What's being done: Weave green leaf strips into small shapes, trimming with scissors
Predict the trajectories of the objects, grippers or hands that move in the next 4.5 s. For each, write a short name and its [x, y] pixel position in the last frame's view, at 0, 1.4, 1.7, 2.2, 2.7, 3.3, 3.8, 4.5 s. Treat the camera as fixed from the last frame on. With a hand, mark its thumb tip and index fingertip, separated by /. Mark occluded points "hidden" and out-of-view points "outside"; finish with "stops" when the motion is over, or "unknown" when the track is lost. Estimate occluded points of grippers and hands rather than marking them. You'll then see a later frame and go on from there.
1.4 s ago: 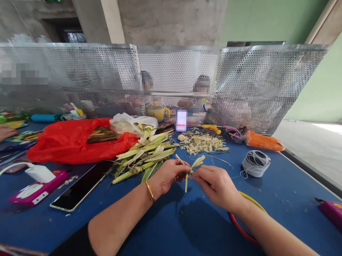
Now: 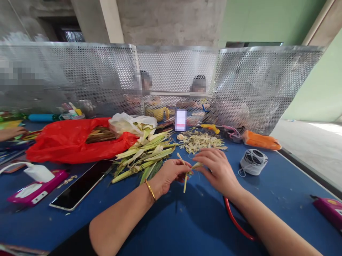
small woven leaf shape: [189, 171] [182, 155] [183, 143] [192, 149] [192, 150] [191, 150] [193, 149] [197, 151]
scissors with red and yellow handles: [229, 203] [235, 174] [218, 151] [213, 156] [211, 158] [209, 161] [223, 147] [220, 155]
left hand: [193, 169]/[191, 168] [186, 151]/[185, 154] [188, 138]/[186, 141] [194, 145]/[192, 147] [196, 146]/[193, 149] [195, 147]/[193, 149] [196, 143]/[195, 147] [199, 146]/[198, 151]
right hand: [198, 165]/[194, 159] [229, 188]/[221, 176] [212, 155]/[210, 159] [205, 164]/[207, 166] [203, 166]/[207, 170] [201, 168]/[204, 171] [217, 152]/[214, 156] [212, 163]/[212, 165]

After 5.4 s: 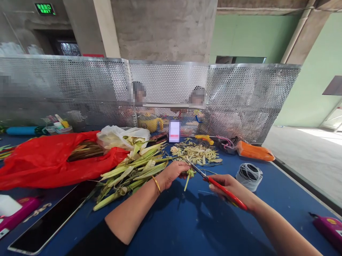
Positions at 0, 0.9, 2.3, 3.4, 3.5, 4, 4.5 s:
small woven leaf shape: [190, 173] [183, 164] [184, 163] [183, 163] [184, 162] [185, 161] [186, 164]
left hand: [193, 169]/[193, 172] [186, 159]/[185, 159] [184, 157]/[182, 155] [184, 157]/[181, 155] [184, 156]/[181, 154] [185, 156]/[181, 155] [188, 159]/[184, 158]
right hand: [207, 186]/[209, 190] [209, 178]/[205, 174] [204, 187]/[202, 185] [203, 187]/[201, 174] [202, 188]/[199, 177] [200, 189]/[199, 182] [199, 188]/[200, 189]

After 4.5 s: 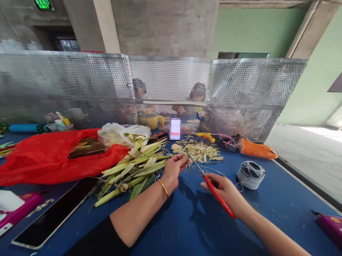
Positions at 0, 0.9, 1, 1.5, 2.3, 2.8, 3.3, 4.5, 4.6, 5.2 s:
small woven leaf shape: [188, 161] [186, 164] [186, 169] [196, 180] hidden hidden hidden hidden hidden hidden
scissors with red and yellow handles: [209, 183] [219, 172] [217, 173] [219, 173] [220, 176] [219, 174] [208, 202] [206, 210] stops
broad green leaf strip: hidden hidden hidden hidden hidden hidden hidden [203, 170] [209, 169] [186, 185]
left hand: [190, 157]/[185, 155] [185, 156]/[183, 158] [187, 162]/[185, 163] [200, 176]/[200, 177] [209, 167]/[209, 165] [197, 174]/[199, 172] [136, 159]/[138, 158] [191, 180]/[189, 184] [194, 184]/[190, 187] [186, 180]/[186, 181]
right hand: [200, 186]/[201, 186] [209, 170]/[209, 169] [208, 172]/[208, 169] [210, 171]/[209, 165] [209, 174]/[209, 166] [210, 172]/[210, 165] [211, 208]/[204, 201] [193, 177]/[189, 176] [200, 171]/[196, 172] [186, 194]/[196, 202]

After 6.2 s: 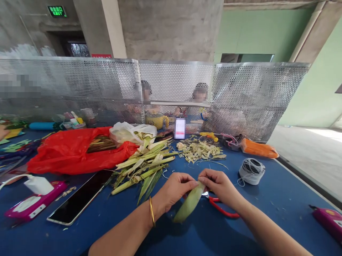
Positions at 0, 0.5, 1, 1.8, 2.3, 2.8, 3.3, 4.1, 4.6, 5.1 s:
scissors with red and yellow handles: [212, 198] [212, 195] [208, 182] [210, 184] [210, 183] [210, 184] [209, 183] [207, 190] [204, 194] [204, 194]
broad green leaf strip: [190, 202] [181, 192] [176, 185] [176, 184] [176, 186] [176, 188] [176, 189] [189, 196] [194, 202] [194, 203]
left hand: [200, 183]/[199, 189] [191, 175]/[188, 177] [187, 166]/[183, 168] [188, 167]/[186, 169] [189, 169]/[187, 170] [190, 170]/[188, 173] [189, 170]/[188, 172] [194, 175]/[190, 173] [200, 181]/[196, 180] [202, 182]/[198, 181]
right hand: [197, 178]/[200, 185] [222, 195]/[214, 189] [213, 188]/[202, 174] [205, 194]/[201, 180] [206, 193]/[200, 180] [205, 194]/[200, 186] [204, 190]/[201, 184] [205, 185]/[203, 184] [198, 180]/[203, 186] [199, 180]/[200, 186]

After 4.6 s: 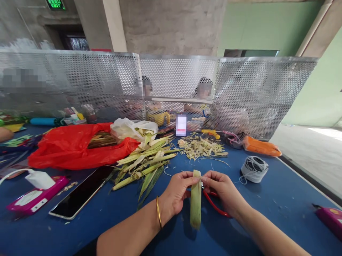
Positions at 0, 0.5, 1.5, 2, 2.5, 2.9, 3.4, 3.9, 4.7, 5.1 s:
broad green leaf strip: [196, 199] [196, 200] [190, 190] [184, 185] [195, 202] [198, 205] [196, 206] [197, 209] [192, 204] [191, 202]
left hand: [202, 178]/[198, 177] [205, 179]/[201, 178] [192, 171]/[189, 171] [180, 159]/[177, 164] [198, 174]/[193, 177] [199, 177]/[198, 179] [195, 175]/[196, 180] [195, 175]/[196, 181] [195, 171]/[193, 178] [193, 170]/[193, 176]
right hand: [201, 177]/[205, 184] [201, 177]/[202, 183] [201, 162]/[200, 160] [186, 200]/[190, 199] [194, 172]/[195, 175] [195, 173]/[196, 176] [194, 175]/[198, 179] [198, 176]/[199, 182] [193, 175]/[198, 182] [190, 178]/[193, 178]

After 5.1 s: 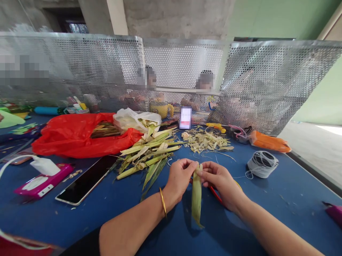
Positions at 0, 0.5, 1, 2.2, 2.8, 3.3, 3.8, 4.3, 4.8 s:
broad green leaf strip: [197, 195] [203, 193] [204, 192] [191, 173] [192, 174] [193, 181] [197, 181] [199, 179] hidden
narrow torn leaf strip: hidden hidden hidden [207, 171] [208, 175] [211, 182] [204, 161] [207, 169] [235, 149]
left hand: [200, 163]/[199, 169] [201, 163]/[200, 168] [199, 166]/[198, 170] [191, 156]/[188, 162] [192, 156]/[188, 161] [196, 161]/[193, 165] [200, 164]/[195, 166] [201, 162]/[192, 167] [197, 169]/[198, 168]
right hand: [196, 171]/[198, 171] [199, 168]/[204, 175] [200, 170]/[204, 177] [200, 176]/[205, 180] [203, 168]/[210, 174] [201, 168]/[204, 175] [204, 167]/[206, 170] [197, 175]/[202, 180] [227, 148]/[236, 140]

